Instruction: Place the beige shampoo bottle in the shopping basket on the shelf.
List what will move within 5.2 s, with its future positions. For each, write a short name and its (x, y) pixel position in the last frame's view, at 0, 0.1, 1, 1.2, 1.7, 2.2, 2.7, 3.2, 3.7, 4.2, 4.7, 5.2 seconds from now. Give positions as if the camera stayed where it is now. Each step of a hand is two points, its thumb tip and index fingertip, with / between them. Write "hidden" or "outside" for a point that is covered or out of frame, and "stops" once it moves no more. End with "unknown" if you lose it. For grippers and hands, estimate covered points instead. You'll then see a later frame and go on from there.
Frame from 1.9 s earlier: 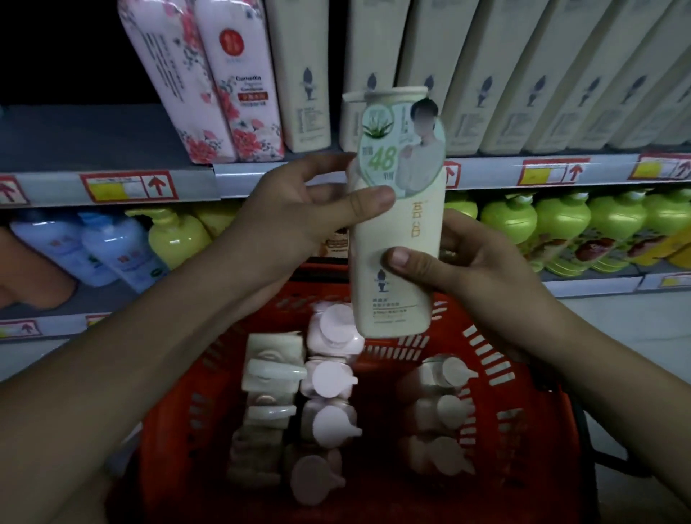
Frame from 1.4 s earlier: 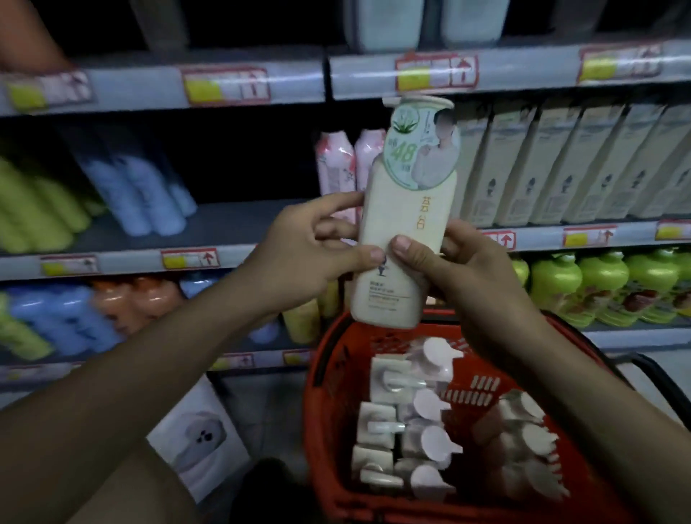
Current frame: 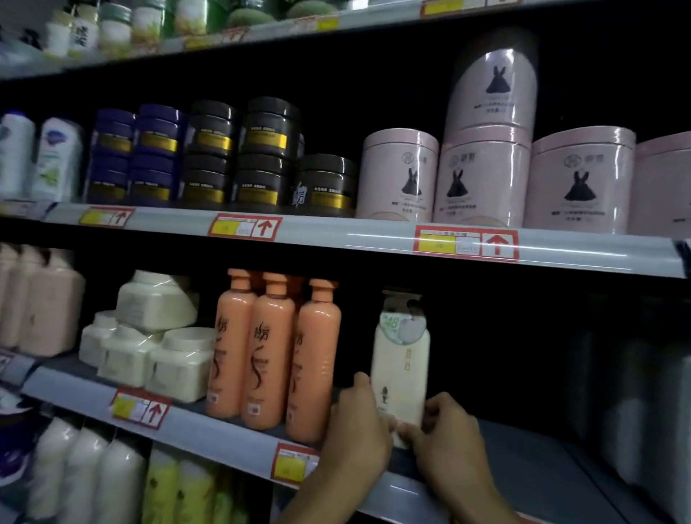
beige pump shampoo bottle: (399, 370) (398, 367) (390, 353) (390, 353) (390, 353) (390, 353) (390, 353) (390, 353) (390, 353) (390, 353) (390, 353) hidden
beige pump shampoo bottle: hidden hidden hidden hidden hidden hidden hidden hidden hidden outside (432, 387) (386, 375)
left hand: (388, 416)/(374, 393) (387, 408)/(373, 386) (448, 402)/(424, 368) outside unknown
right hand: (396, 428)/(418, 419) (395, 417)/(417, 409) (457, 409)/(465, 405) outside unknown

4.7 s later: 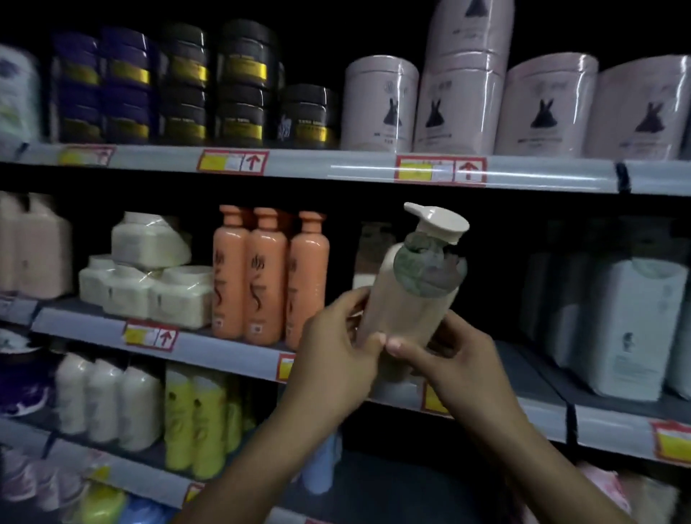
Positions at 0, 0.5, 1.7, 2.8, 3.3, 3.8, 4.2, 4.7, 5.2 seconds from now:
beige pump shampoo bottle: (410, 297) (371, 296) hidden hidden hidden hidden hidden (372, 295) (372, 295)
beige pump shampoo bottle: outside outside outside outside outside outside outside outside (475, 286)
left hand: (376, 336)/(380, 291) (357, 321)/(350, 286) outside outside outside outside outside outside/(542, 457) (459, 290)/(444, 262)
right hand: (391, 349)/(401, 316) (363, 328)/(381, 306) outside outside outside outside outside outside (465, 326)/(477, 326)

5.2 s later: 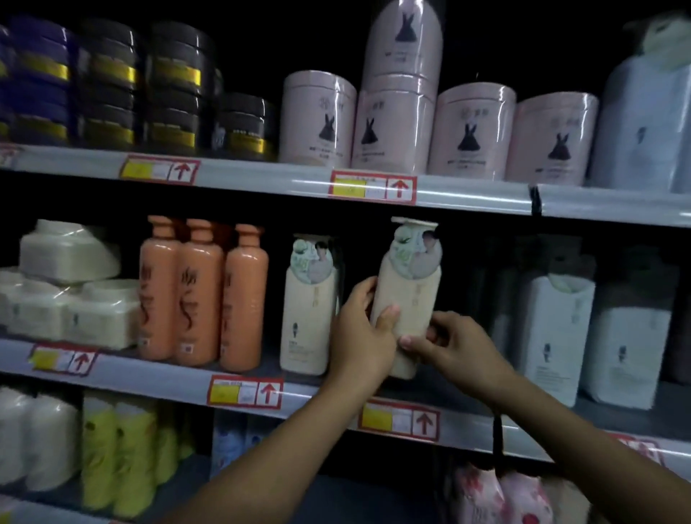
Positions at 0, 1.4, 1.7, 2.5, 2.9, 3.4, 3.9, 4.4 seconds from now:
beige pump shampoo bottle: (405, 303) (381, 301) (374, 302) stops
left hand: (393, 305)/(380, 277) (388, 325)/(378, 322) (475, 386)/(477, 370) outside outside outside outside outside
right hand: (399, 341)/(412, 341) (396, 325)/(416, 337) (480, 368)/(475, 391) outside outside outside outside outside

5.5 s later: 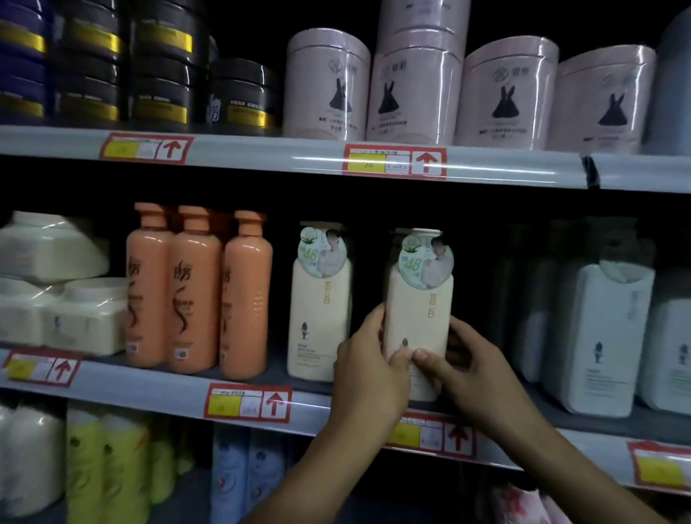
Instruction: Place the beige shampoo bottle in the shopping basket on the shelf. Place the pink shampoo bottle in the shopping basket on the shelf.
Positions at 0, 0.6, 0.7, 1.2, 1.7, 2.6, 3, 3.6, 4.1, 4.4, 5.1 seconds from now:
left hand: (407, 345)/(395, 300) (421, 351)/(394, 316) (446, 388)/(427, 357) outside outside outside outside outside outside outside outside
right hand: (417, 353)/(424, 316) (442, 350)/(467, 326) (512, 403)/(523, 379) outside outside outside outside unknown

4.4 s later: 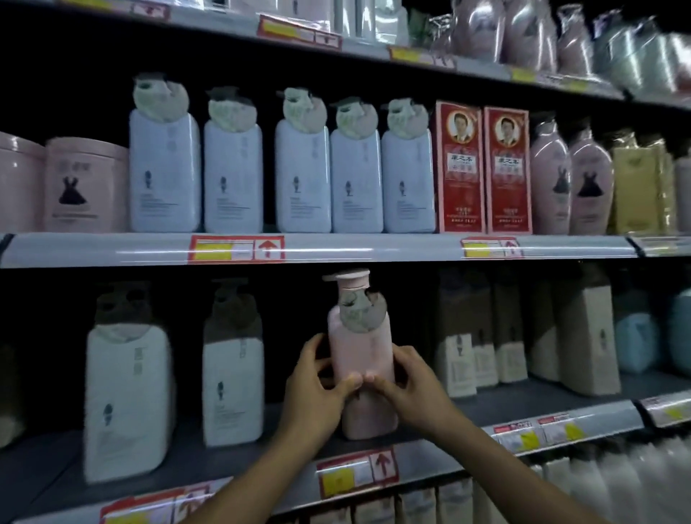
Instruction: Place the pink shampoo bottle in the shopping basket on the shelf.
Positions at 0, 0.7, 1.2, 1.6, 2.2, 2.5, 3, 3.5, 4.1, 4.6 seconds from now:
pink pump shampoo bottle: (362, 359) (380, 347) (372, 347) (358, 327) stops
pink pump shampoo bottle: outside outside outside outside outside outside outside outside outside (383, 413)
left hand: (360, 379)/(335, 338) (367, 395)/(352, 368) (375, 385)/(336, 348) outside outside outside outside outside outside (378, 480)/(361, 424)
right hand: (366, 375)/(372, 345) (388, 398)/(393, 392) (388, 378)/(403, 365) outside outside outside outside outside outside (402, 472)/(396, 407)

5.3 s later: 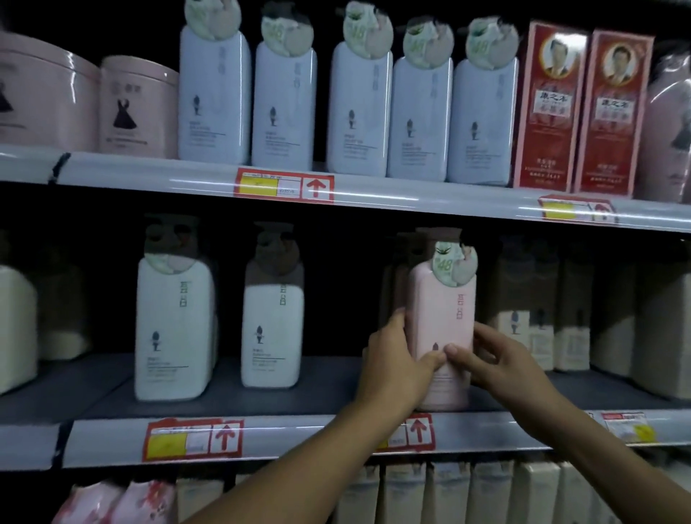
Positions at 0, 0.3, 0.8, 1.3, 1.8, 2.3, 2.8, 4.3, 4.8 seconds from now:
pink pump shampoo bottle: outside outside outside outside outside outside outside (347, 401) (361, 309)
left hand: (447, 351)/(409, 302) (439, 356)/(405, 303) (396, 393)/(363, 348) outside outside outside outside (324, 436)/(324, 367) (346, 334)/(336, 291)
right hand: (449, 348)/(447, 325) (445, 347)/(446, 324) (454, 398)/(463, 382) outside outside outside outside (336, 441)/(348, 402) (361, 337)/(378, 300)

